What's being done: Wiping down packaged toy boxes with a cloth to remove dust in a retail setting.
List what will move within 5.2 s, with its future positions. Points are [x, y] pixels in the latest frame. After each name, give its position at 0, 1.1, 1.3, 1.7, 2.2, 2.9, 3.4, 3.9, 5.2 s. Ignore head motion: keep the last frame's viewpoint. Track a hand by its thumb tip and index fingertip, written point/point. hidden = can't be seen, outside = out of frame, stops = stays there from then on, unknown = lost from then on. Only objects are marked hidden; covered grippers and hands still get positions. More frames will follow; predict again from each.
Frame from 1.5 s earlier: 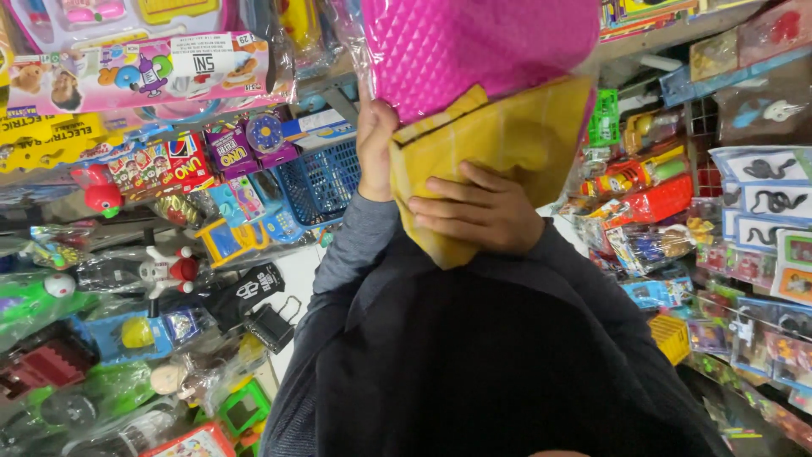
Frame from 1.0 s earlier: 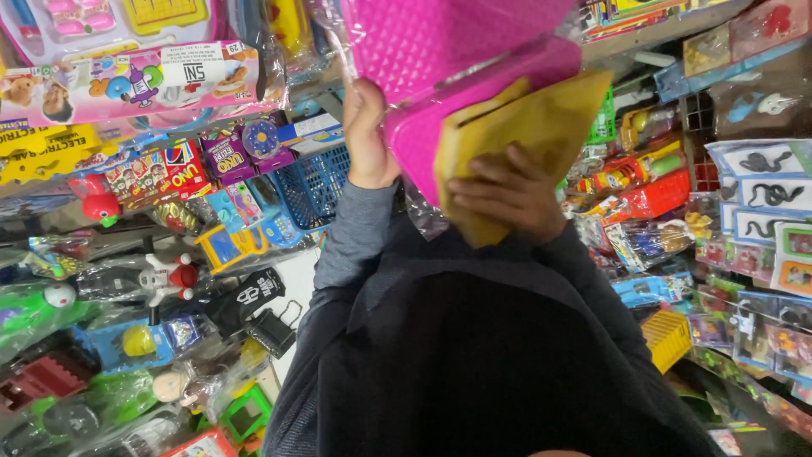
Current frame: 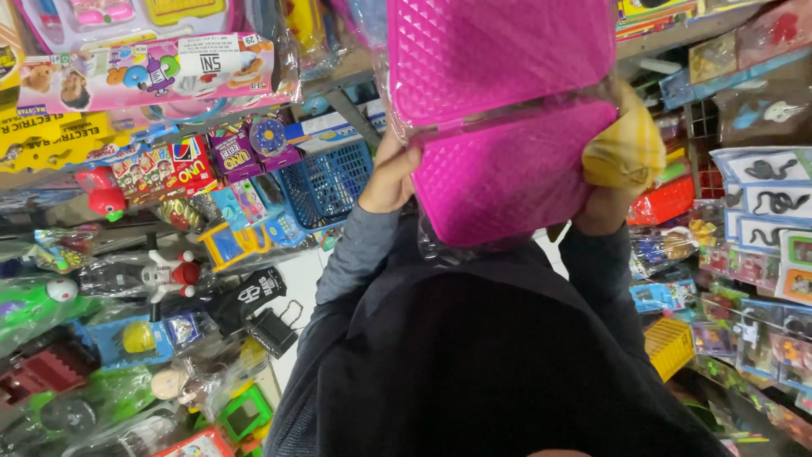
yellow checked cloth: [627, 150] [534, 82] [496, 100] [509, 96] [484, 144] [492, 142] [494, 161] [553, 166] [570, 178]
pink doctor kit with yellow torch and blue scissors: [501, 114] [470, 95] [484, 94] [489, 96] [461, 74] [424, 52] [472, 55] [457, 69] [462, 124]
left hand: [414, 143]/[410, 86] [381, 134]/[379, 72] [400, 137]/[387, 78] [414, 146]/[392, 80] [362, 121]/[361, 72] [336, 101]/[327, 44] [370, 87]/[359, 35] [340, 106]/[345, 48] [383, 140]/[362, 89]
right hand: [631, 144]/[621, 123] [433, 174]/[437, 123] [427, 183]/[421, 127] [438, 163]/[434, 119] [450, 217]/[429, 203] [445, 231]/[422, 218] [449, 232]/[430, 223] [509, 223]/[491, 216] [587, 153]/[600, 104]

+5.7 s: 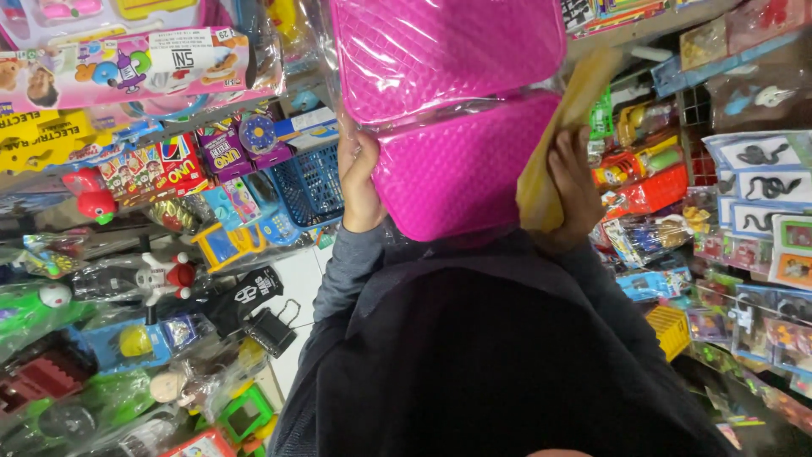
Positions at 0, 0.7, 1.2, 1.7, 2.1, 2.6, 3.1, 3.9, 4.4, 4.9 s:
yellow checked cloth: [556, 146] [538, 70] [576, 44] [716, 107] [662, 119] [692, 120] [692, 118] [534, 120] [610, 75] [607, 97]
pink doctor kit with yellow torch and blue scissors: [454, 112] [477, 152] [480, 138] [535, 137] [519, 133] [535, 153] [515, 144] [524, 132] [510, 110] outside
left hand: [360, 131]/[350, 84] [436, 178]/[406, 98] [425, 169]/[388, 101] [458, 192]/[498, 176] [474, 197]/[531, 214] [403, 131]/[390, 81] [406, 182]/[422, 155] [442, 216]/[425, 146] [412, 203]/[403, 133] [409, 77]/[421, 44]
right hand: [522, 196]/[557, 151] [451, 154]/[443, 102] [578, 53]/[576, 2] [676, 108]/[659, 74] [653, 120]/[654, 91] [675, 128]/[682, 100] [668, 121]/[697, 80] [448, 170]/[450, 114] [576, 99]/[583, 38] [680, 46]/[667, 19]

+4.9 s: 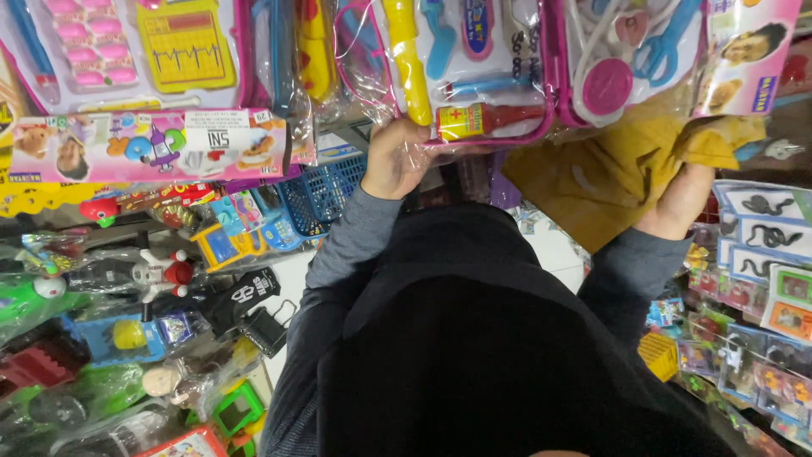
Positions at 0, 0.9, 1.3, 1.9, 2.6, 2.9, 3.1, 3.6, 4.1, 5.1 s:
yellow checked cloth: [622, 165] [611, 87] [619, 92] [600, 106] [235, 4] [190, 27] [206, 38] [222, 6] [399, 127] [551, 206]
pink doctor kit with yellow torch and blue scissors: [552, 51] outside outside outside stops
pink doctor kit with purple stethoscope and pills: [133, 44] [133, 44] [133, 44] [133, 44] [133, 44] outside outside outside [270, 65] [534, 117]
left hand: [415, 133]/[430, 100] [376, 18]/[364, 3] outside [108, 263]/[122, 141] outside outside outside [14, 16]/outside [193, 155]/[150, 90] [428, 157]/[475, 135]
right hand: [704, 127]/[692, 95] [658, 53]/[697, 19] [680, 47]/[702, 20] outside outside [189, 49]/outside [189, 44]/outside [187, 18]/outside [377, 133]/[379, 58] [515, 197]/[541, 166]

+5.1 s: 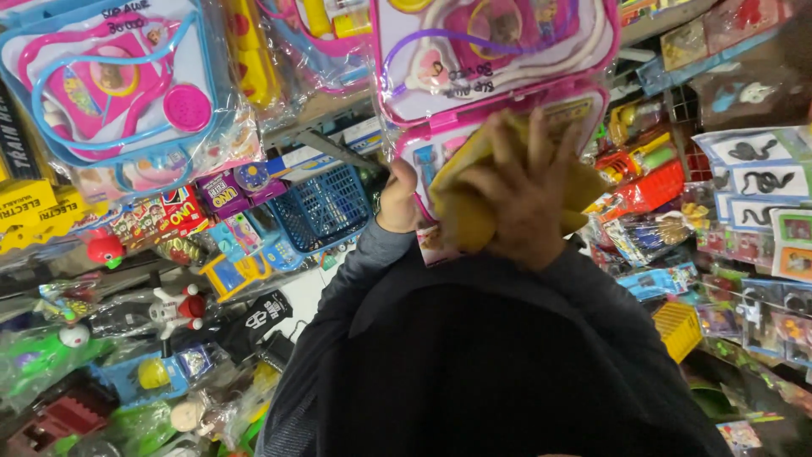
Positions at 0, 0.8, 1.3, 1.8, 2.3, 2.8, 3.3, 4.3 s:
yellow checked cloth: [507, 184] [517, 126] [460, 183] [505, 138] [458, 164] [506, 121] [440, 183] [518, 114]
pink doctor kit with purple stethoscope and pills: [495, 108] [481, 106] [495, 110] [443, 93] [437, 93] [415, 92] [415, 73] [460, 143]
left hand: [389, 160]/[432, 132] [401, 163]/[433, 144] [397, 163]/[435, 144] [350, 165]/[401, 143] [341, 172]/[400, 146] [327, 156]/[380, 118] [309, 156]/[345, 119] [387, 189]/[409, 173]
right hand: [473, 182]/[489, 148] [451, 149]/[448, 114] [427, 174]/[419, 147] [440, 177]/[447, 126] [419, 217]/[403, 185] [425, 202]/[422, 139] [431, 248]/[398, 217] [452, 181]/[443, 131]

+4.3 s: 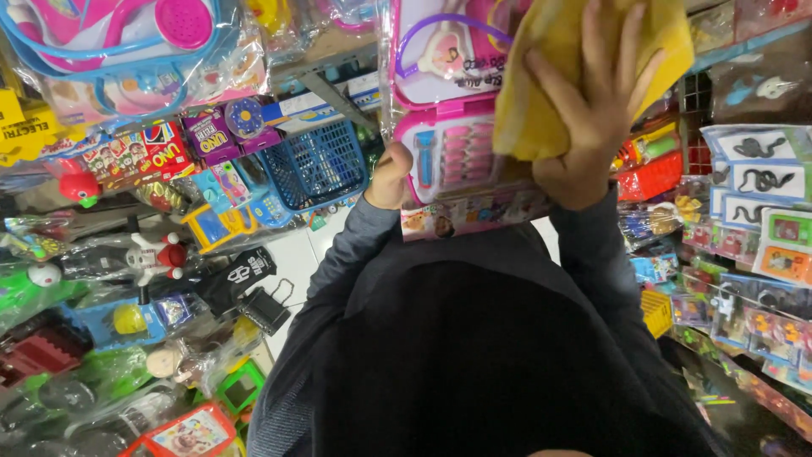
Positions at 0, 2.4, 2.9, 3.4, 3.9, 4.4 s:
yellow checked cloth: [584, 70] [478, 57] [568, 103] [544, 118] [539, 109] [503, 117]
pink doctor kit with purple stethoscope and pills: [488, 108] [515, 160] [468, 128] [473, 98] [456, 87] [486, 88]
left hand: [408, 149]/[432, 134] [404, 164]/[448, 104] [386, 189]/[434, 116] [394, 185]/[413, 100] [387, 183]/[394, 98] [407, 170]/[419, 87]
right hand: [494, 141]/[493, 82] [510, 80]/[472, 23] [521, 160]/[506, 135] [503, 179]/[486, 153] [480, 186]/[471, 141] [457, 182]/[430, 154]

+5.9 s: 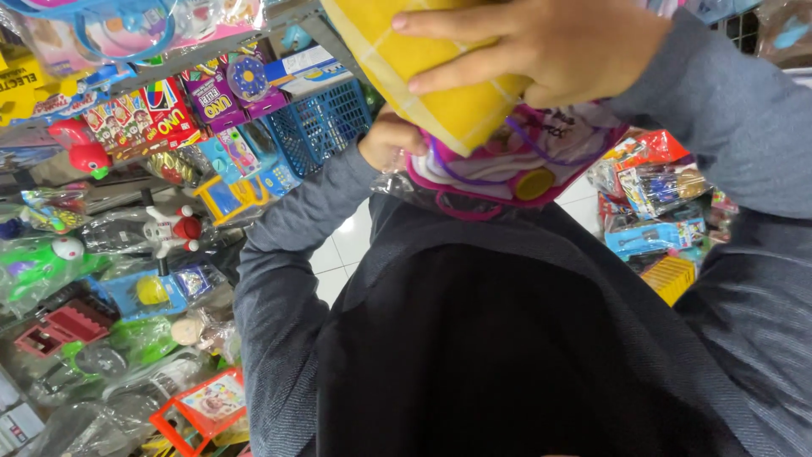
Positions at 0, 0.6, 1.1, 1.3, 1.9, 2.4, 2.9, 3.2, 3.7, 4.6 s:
yellow checked cloth: [431, 70] [525, 56] [514, 70] [532, 55] [522, 99] [495, 120] [554, 108] [525, 98] [535, 37] outside
pink doctor kit with purple stethoscope and pills: [520, 121] [475, 72] [508, 51] [501, 52] [451, 33] [467, 38] [473, 66] [471, 70] [465, 41] outside
left hand: [409, 146]/[456, 99] [386, 150]/[412, 52] [409, 149]/[424, 52] [407, 148]/[428, 57] [388, 150]/[388, 51] [397, 139]/[394, 70] [398, 181]/[409, 103] [400, 189]/[419, 118] [400, 171]/[422, 96] [392, 113]/[419, 28]
right hand: [519, 81]/[420, 92] [529, 103]/[482, 99] [486, 138]/[446, 123] [490, 129]/[451, 107] [516, 187]/[456, 170] [490, 201]/[443, 198] [541, 193]/[496, 175] [516, 189]/[478, 173] [504, 149]/[469, 125] [540, 38]/[485, 29]

